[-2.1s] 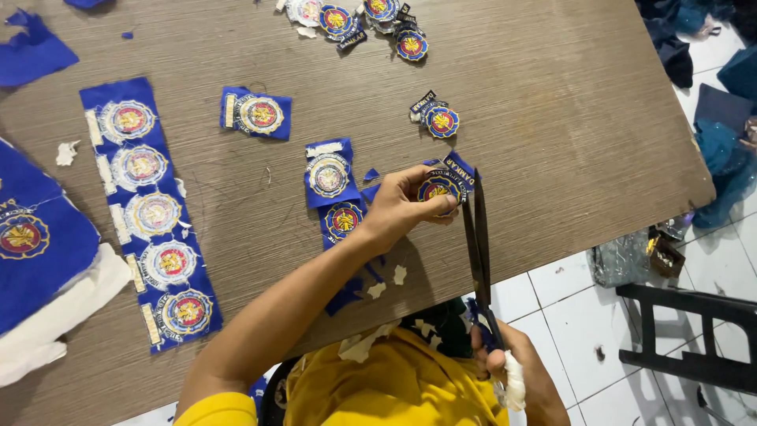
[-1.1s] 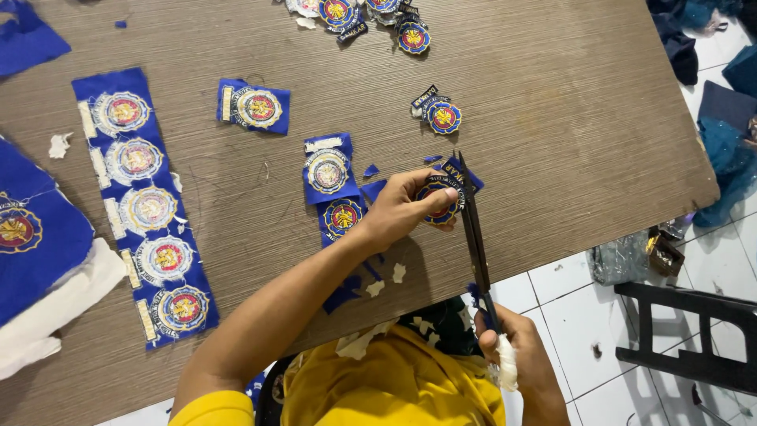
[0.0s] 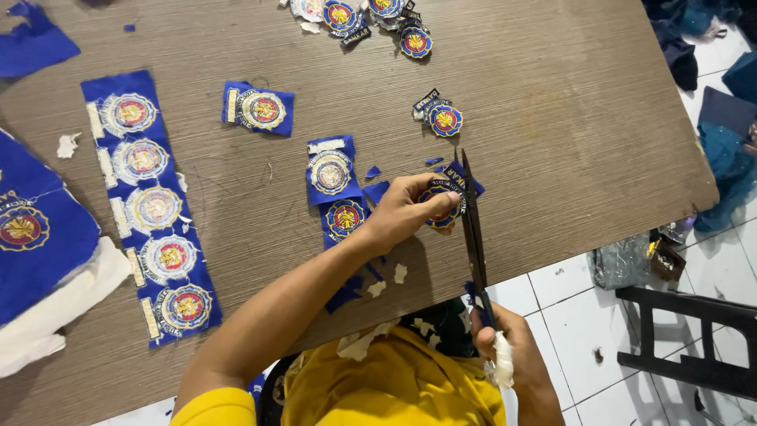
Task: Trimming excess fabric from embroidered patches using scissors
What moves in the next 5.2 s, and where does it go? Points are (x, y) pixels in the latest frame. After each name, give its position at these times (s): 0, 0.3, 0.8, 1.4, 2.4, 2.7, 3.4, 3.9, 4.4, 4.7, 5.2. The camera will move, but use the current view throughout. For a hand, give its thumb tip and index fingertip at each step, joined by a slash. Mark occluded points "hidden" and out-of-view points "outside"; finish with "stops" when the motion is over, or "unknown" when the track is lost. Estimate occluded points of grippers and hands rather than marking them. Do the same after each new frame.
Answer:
left hand: (456, 196)/(447, 207) (458, 198)/(453, 204) (457, 196)/(454, 203) (452, 190)/(462, 181) (450, 196)/(440, 159) (446, 186)/(444, 177) (462, 212)/(451, 214) (459, 212)/(449, 215) (452, 194)/(449, 197) (458, 202)/(456, 204) (459, 204)/(457, 206)
right hand: (486, 330)/(478, 336) (479, 318)/(481, 335) (483, 331)/(473, 331) (497, 321)/(464, 328) (505, 325)/(474, 331) (515, 356)/(474, 339) (479, 335)/(478, 341) (486, 344)/(489, 352) (488, 342)/(489, 352) (486, 339)/(484, 339) (472, 323)/(485, 343)

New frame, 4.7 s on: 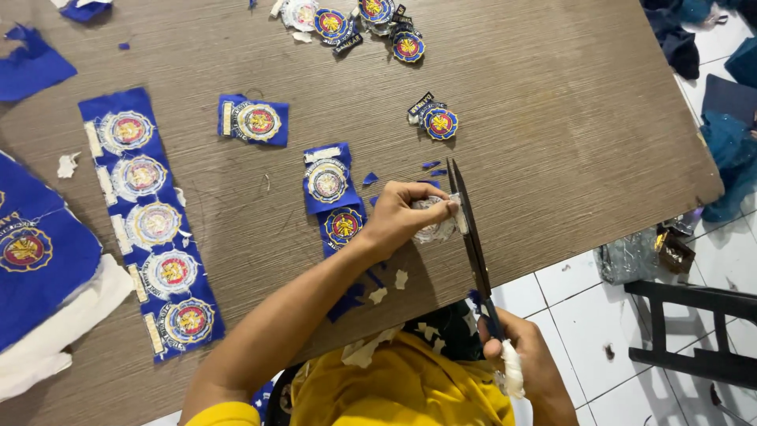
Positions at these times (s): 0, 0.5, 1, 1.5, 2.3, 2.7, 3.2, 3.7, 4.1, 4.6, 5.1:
left hand: (455, 206)/(454, 208) (456, 208)/(455, 210) (432, 184)/(443, 175) (452, 201)/(456, 194) (452, 254)/(458, 159) (448, 253)/(454, 156) (455, 231)/(449, 155) (456, 213)/(465, 191) (457, 211)/(462, 203) (455, 204)/(457, 203) (429, 168)/(445, 162)
right hand: (489, 343)/(488, 342) (475, 327)/(489, 346) (486, 321)/(492, 337) (522, 358)/(487, 342) (575, 386)/(579, 388) (552, 385)/(583, 384) (569, 373)/(581, 375) (572, 369)/(538, 356) (520, 359)/(502, 353) (490, 334)/(490, 339) (500, 323)/(490, 323)

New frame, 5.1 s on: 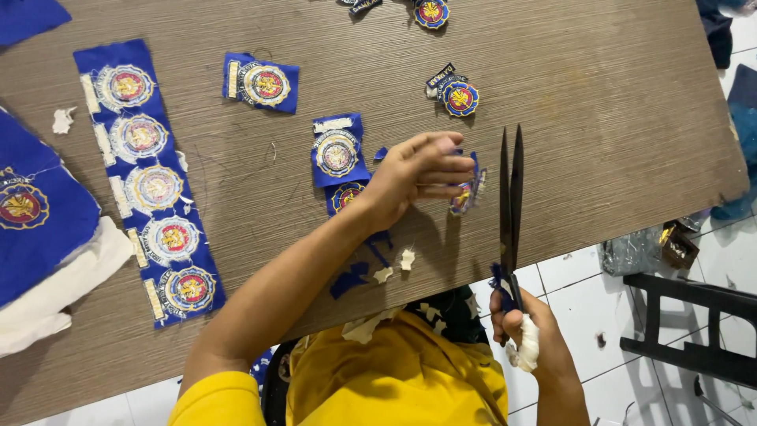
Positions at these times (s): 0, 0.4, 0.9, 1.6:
left hand: (446, 145)/(462, 139) (460, 208)/(468, 158) (455, 236)/(466, 188) (404, 109)/(400, 51)
right hand: (506, 309)/(494, 308) (489, 308)/(484, 305) (488, 294)/(481, 304) (491, 297)/(479, 303)

